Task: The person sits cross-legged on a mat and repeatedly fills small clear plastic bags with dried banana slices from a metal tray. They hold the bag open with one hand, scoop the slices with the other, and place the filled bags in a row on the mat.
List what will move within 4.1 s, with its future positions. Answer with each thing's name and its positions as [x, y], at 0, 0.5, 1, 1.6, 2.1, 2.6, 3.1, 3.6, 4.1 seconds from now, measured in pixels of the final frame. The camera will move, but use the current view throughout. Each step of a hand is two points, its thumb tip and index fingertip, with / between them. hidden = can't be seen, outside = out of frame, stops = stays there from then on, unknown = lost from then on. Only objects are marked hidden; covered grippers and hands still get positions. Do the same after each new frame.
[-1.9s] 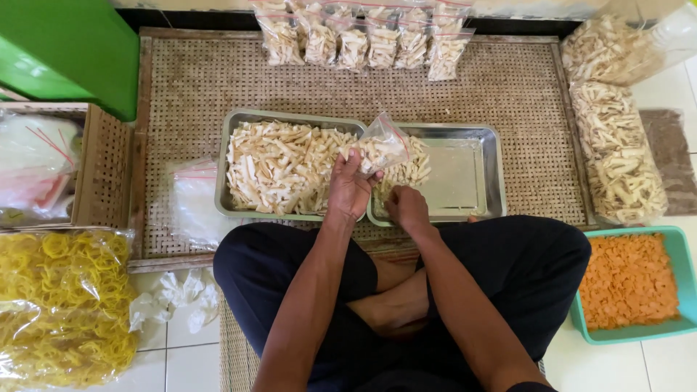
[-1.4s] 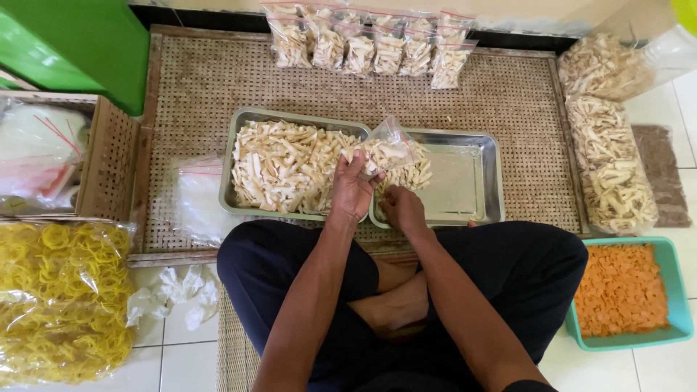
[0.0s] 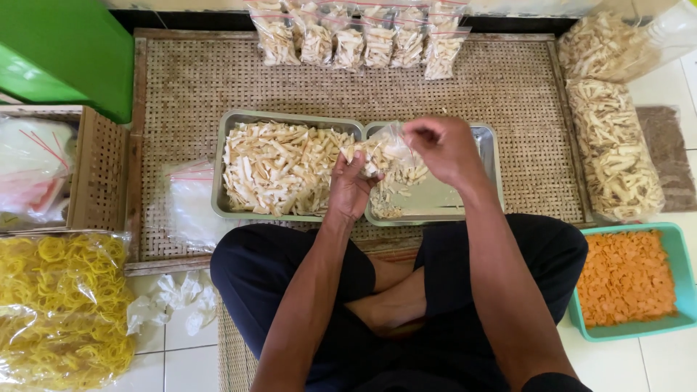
small clear zip bag of banana slices: [379, 151] [375, 150] [373, 148] [376, 151] [388, 157] [386, 156] [382, 154] [419, 160] [411, 161]
left hand: [358, 153]/[357, 148] [352, 151]/[353, 150] [350, 152]/[350, 149] [353, 153]/[352, 152] [364, 157]/[361, 153] [364, 157]/[364, 151] [351, 147]/[366, 146] [432, 193]/[397, 145] [426, 196]/[406, 159]
right hand: [410, 141]/[400, 131] [392, 187]/[398, 185] [397, 191]/[400, 198] [434, 169]/[433, 177] [435, 160]/[440, 175] [413, 160]/[412, 164] [398, 162]/[400, 161] [442, 153]/[436, 155] [469, 143]/[464, 130]

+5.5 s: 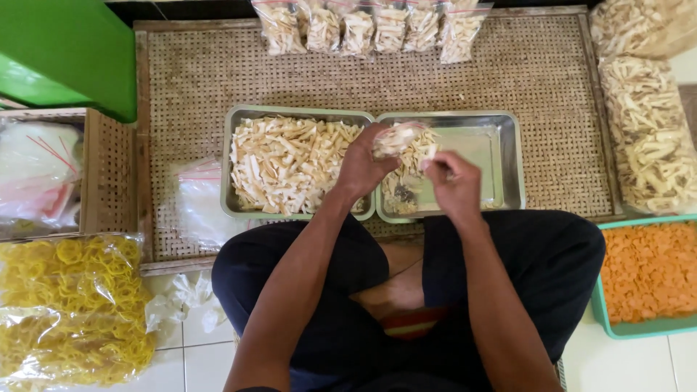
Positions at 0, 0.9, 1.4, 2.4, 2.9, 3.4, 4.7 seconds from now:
small clear zip bag of banana slices: [396, 139] [403, 154] [399, 147] [391, 144] [399, 149] [394, 152] [388, 141]
left hand: [405, 165]/[394, 128] [407, 175]/[402, 142] [405, 172]/[397, 145] [395, 164]/[385, 136] [402, 169]/[394, 143] [406, 173]/[396, 145] [395, 159]/[380, 129]
right hand: [424, 164]/[424, 162] [420, 153]/[416, 155] [446, 135]/[444, 130] [406, 184]/[406, 186] [431, 142]/[430, 135] [402, 148]/[390, 139] [383, 187]/[395, 180]

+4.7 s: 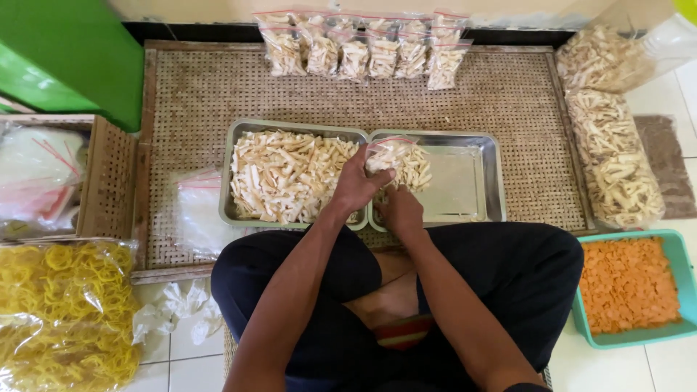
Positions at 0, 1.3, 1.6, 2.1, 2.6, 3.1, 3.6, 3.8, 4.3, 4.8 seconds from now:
small clear zip bag of banana slices: [386, 156] [384, 156] [382, 157] [382, 158] [389, 168] [391, 179] [384, 157] [370, 148] stops
left hand: [393, 172]/[378, 145] [393, 172]/[374, 144] [390, 174]/[373, 145] [395, 180]/[384, 152] [400, 186]/[390, 160] [400, 197]/[395, 170] [398, 182]/[390, 154] [384, 170]/[378, 149] [405, 162]/[373, 142] [397, 163]/[363, 144]
right hand: [378, 202]/[389, 195] [400, 206]/[404, 203] [388, 215]/[394, 208] [399, 201]/[398, 194] [418, 163]/[412, 159] [410, 171]/[411, 184] [432, 146]/[427, 143] [417, 203]/[424, 195] [379, 209]/[388, 198] [389, 207]/[390, 204]

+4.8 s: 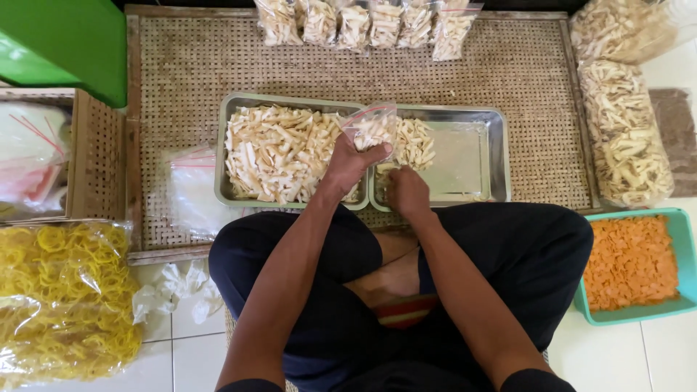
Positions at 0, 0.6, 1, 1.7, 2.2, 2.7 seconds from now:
small clear zip bag of banana slices: [372, 128] [375, 131] [384, 139] [398, 156] [396, 148] [410, 168]
left hand: [402, 140]/[365, 121] [394, 151]/[382, 125] [397, 162]/[388, 134] [398, 175]/[395, 146] [403, 170]/[400, 145] [410, 167]/[414, 144]
right hand: [391, 186]/[392, 183] [391, 186]/[392, 182] [415, 182]/[415, 178] [423, 151]/[425, 155] [416, 150]/[411, 138] [429, 154]/[428, 158]

